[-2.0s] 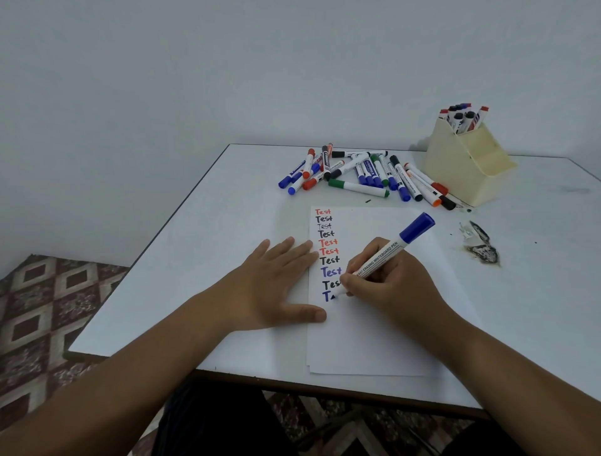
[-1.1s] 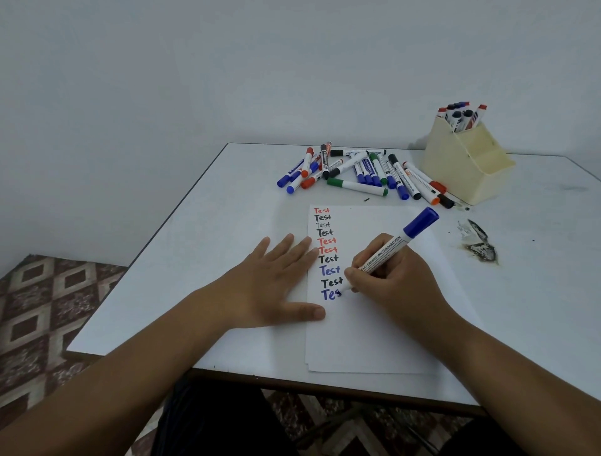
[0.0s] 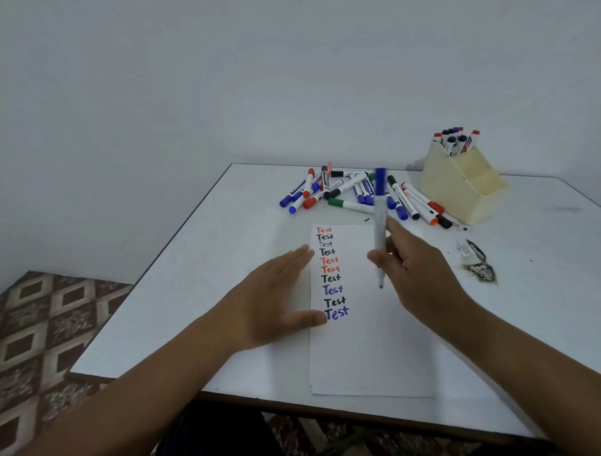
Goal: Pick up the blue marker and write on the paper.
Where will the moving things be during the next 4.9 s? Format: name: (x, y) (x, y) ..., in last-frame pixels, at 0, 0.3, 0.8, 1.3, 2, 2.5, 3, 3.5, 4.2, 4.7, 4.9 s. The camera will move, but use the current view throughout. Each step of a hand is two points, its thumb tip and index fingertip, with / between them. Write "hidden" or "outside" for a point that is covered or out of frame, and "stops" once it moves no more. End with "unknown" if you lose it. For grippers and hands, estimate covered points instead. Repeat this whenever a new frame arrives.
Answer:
blue whiteboard marker: (380, 228) (334, 252) (323, 273) (339, 259) (357, 257) (347, 265) (332, 259) (442, 150) (501, 89) (459, 133) (458, 137)
blue marker cap: (380, 181) (300, 246) (297, 259) (293, 272) (290, 267) (296, 271) (290, 272) (415, 185) (479, 124) hidden hidden
left hand: (326, 315)/(312, 246) (318, 287)/(307, 230) (311, 281)/(299, 279) (293, 276)/(297, 256) (291, 273)/(295, 263) (292, 274)/(303, 266) (295, 272)/(298, 267) (332, 267)/(308, 215) (338, 247)/(318, 216) stops
right hand: (368, 249)/(373, 221) (363, 263)/(348, 243) (355, 280)/(334, 261) (358, 258)/(356, 249) (335, 264)/(342, 255) (327, 270)/(338, 264) (312, 267)/(324, 260) (434, 157)/(453, 111) (511, 83)/(521, 49) (475, 134)/(465, 119) (488, 145)/(463, 130)

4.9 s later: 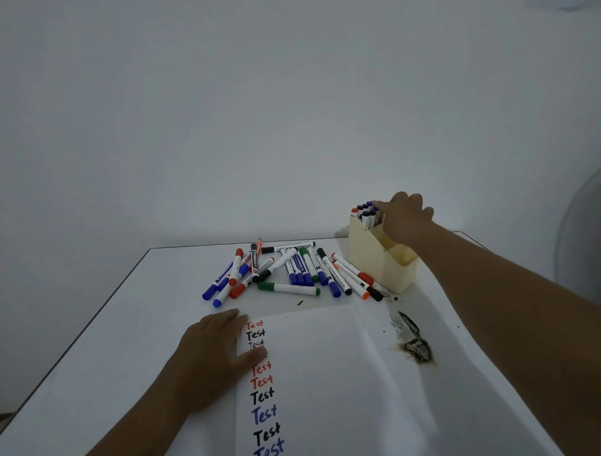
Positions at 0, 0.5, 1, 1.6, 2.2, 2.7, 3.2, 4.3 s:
blue whiteboard marker with blue label: (219, 281) (219, 281) (219, 278) (160, 280) (153, 261) (173, 266) (188, 262) (299, 301)
blue marker cap: (209, 292) (209, 292) (180, 296) (138, 301) (134, 281) (152, 281) (164, 280) hidden
left hand: (265, 351)/(247, 312) (268, 344)/(246, 309) (204, 290)/(203, 293) (134, 308)/(141, 316) (133, 288)/(135, 292) (147, 287)/(151, 289) (163, 285)/(165, 284) (276, 328)/(268, 323)
right hand: (398, 217)/(376, 203) (312, 274)/(306, 238) (282, 385)/(277, 328) (282, 383)/(277, 330) (282, 383)/(277, 331) (282, 383)/(276, 330) (282, 382)/(278, 326) (295, 300)/(291, 297)

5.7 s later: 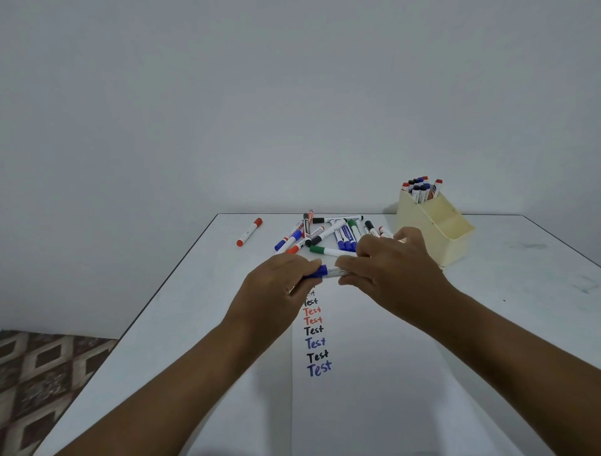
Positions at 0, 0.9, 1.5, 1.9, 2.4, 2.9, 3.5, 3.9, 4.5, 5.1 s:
blue whiteboard marker with blue label: (338, 271) (333, 280) (335, 290) (365, 267) (361, 315) (348, 331) (353, 329) (352, 331) (357, 328) (358, 326)
blue marker cap: (317, 272) (311, 281) (313, 301) (406, 246) (385, 279) (371, 294) (381, 292) (376, 296) (376, 290) (377, 289)
left hand: (315, 283)/(315, 263) (310, 285)/(314, 269) (324, 328)/(316, 268) (302, 364)/(299, 303) (301, 367)/(297, 308) (300, 366)/(297, 308) (299, 362)/(298, 309) stops
right hand: (343, 278)/(346, 266) (344, 294)/(344, 278) (340, 292)/(339, 279) (352, 268)/(355, 266) (331, 340)/(337, 332) (318, 362)/(326, 351) (325, 355)/(331, 345) (322, 361)/(330, 351) (328, 358)/(335, 351) (327, 354)/(336, 348)

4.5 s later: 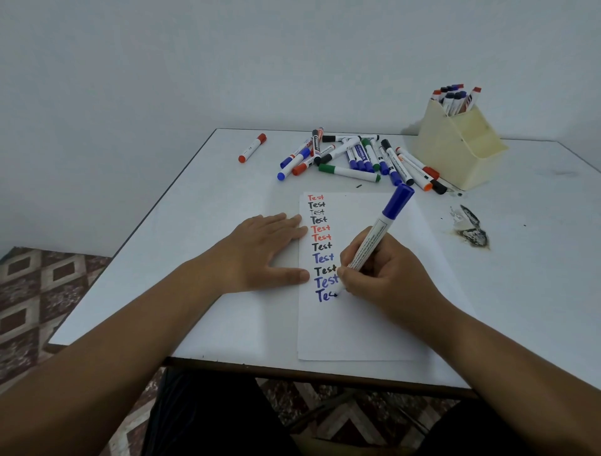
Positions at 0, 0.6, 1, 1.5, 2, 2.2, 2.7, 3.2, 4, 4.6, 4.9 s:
blue whiteboard marker with blue label: (372, 241) (374, 238) (376, 210) (324, 226) (316, 232) (352, 212) (354, 211) (330, 227) (440, 86) (504, 43) (488, 62)
blue marker cap: (397, 201) (399, 199) (393, 164) (286, 218) (281, 218) (279, 217) (289, 227) (283, 232) (402, 129) (473, 85) (460, 103)
left hand: (307, 273)/(306, 225) (306, 273)/(306, 225) (308, 275)/(306, 225) (307, 238)/(306, 196) (309, 239)/(306, 209) (286, 223)/(287, 191) (286, 229)/(295, 215) (284, 233)/(292, 232) (327, 209)/(310, 175) (331, 210)/(317, 184) (334, 208)/(317, 184)
right hand: (338, 269)/(346, 262) (338, 264)/(348, 259) (351, 234)/(348, 220) (346, 243)/(346, 230) (340, 249)/(336, 229) (341, 225)/(340, 211) (336, 223)/(331, 212) (314, 234)/(306, 218) (425, 100)/(463, 39) (512, 35)/(530, 3) (494, 57)/(505, 33)

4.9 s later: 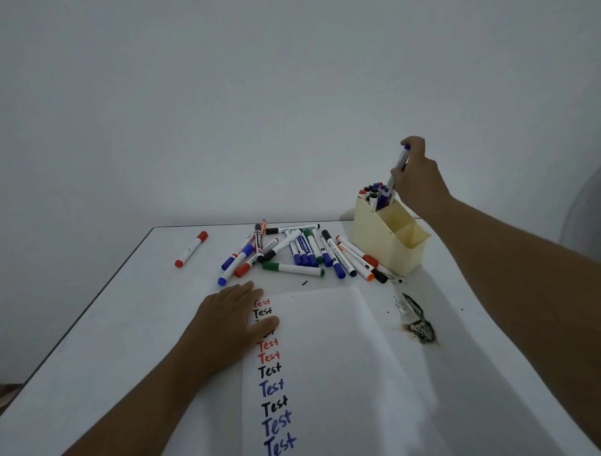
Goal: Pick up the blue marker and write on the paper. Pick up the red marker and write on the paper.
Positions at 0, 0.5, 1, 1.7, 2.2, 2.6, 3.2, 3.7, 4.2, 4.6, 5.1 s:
blue whiteboard marker with blue label: (396, 172) (386, 193) (382, 197) stops
red whiteboard marker: (192, 249) (192, 249) (192, 249) (191, 246) (188, 255) (196, 273) (250, 310) (286, 299) (303, 299) (319, 288) (282, 307)
red marker cap: (203, 236) (203, 236) (203, 236) (202, 235) (205, 250) (225, 278) (236, 308) (240, 306) (235, 310) (232, 313) (251, 307)
left hand: (279, 319)/(261, 287) (277, 318)/(262, 288) (276, 314)/(262, 288) (191, 257)/(173, 260) (173, 261)/(173, 257) (171, 268)/(171, 266) (241, 339)/(228, 302) (255, 317)/(255, 286) (274, 319)/(278, 311) (251, 324)/(241, 294) (248, 323)/(250, 292)
right hand: (401, 167)/(404, 149) (394, 203)/(388, 178) (281, 339)/(283, 287) (277, 362)/(278, 305) (278, 361)/(279, 305) (278, 362)/(280, 305) (239, 323)/(240, 301) (272, 321)/(277, 301) (294, 320)/(291, 301) (302, 304)/(306, 293) (298, 319)/(291, 297)

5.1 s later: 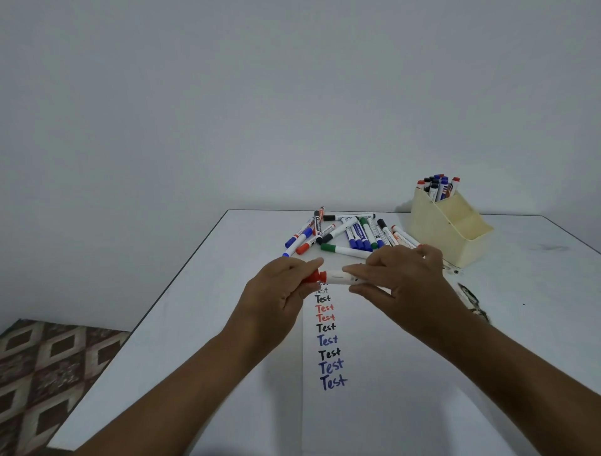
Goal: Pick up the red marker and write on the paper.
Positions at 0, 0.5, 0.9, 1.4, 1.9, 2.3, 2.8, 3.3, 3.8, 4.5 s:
red whiteboard marker: (340, 277) (343, 283) (338, 297) (358, 313) (374, 334) (366, 352) (368, 354) (366, 357) (370, 355) (375, 354)
red marker cap: (313, 276) (318, 283) (317, 298) (338, 326) (405, 306) (392, 325) (393, 328) (390, 327) (395, 329) (400, 326)
left hand: (313, 282)/(315, 260) (324, 289)/(324, 273) (322, 297)/(325, 287) (343, 357)/(322, 274) (314, 423)/(315, 337) stops
right hand: (355, 286)/(349, 267) (361, 298)/(356, 275) (354, 314)/(348, 293) (364, 315)/(360, 301) (345, 341)/(347, 342) (336, 365)/(343, 364) (335, 365)/(344, 365) (335, 368)/(344, 371) (339, 364)/(347, 368) (342, 361)/(352, 366)

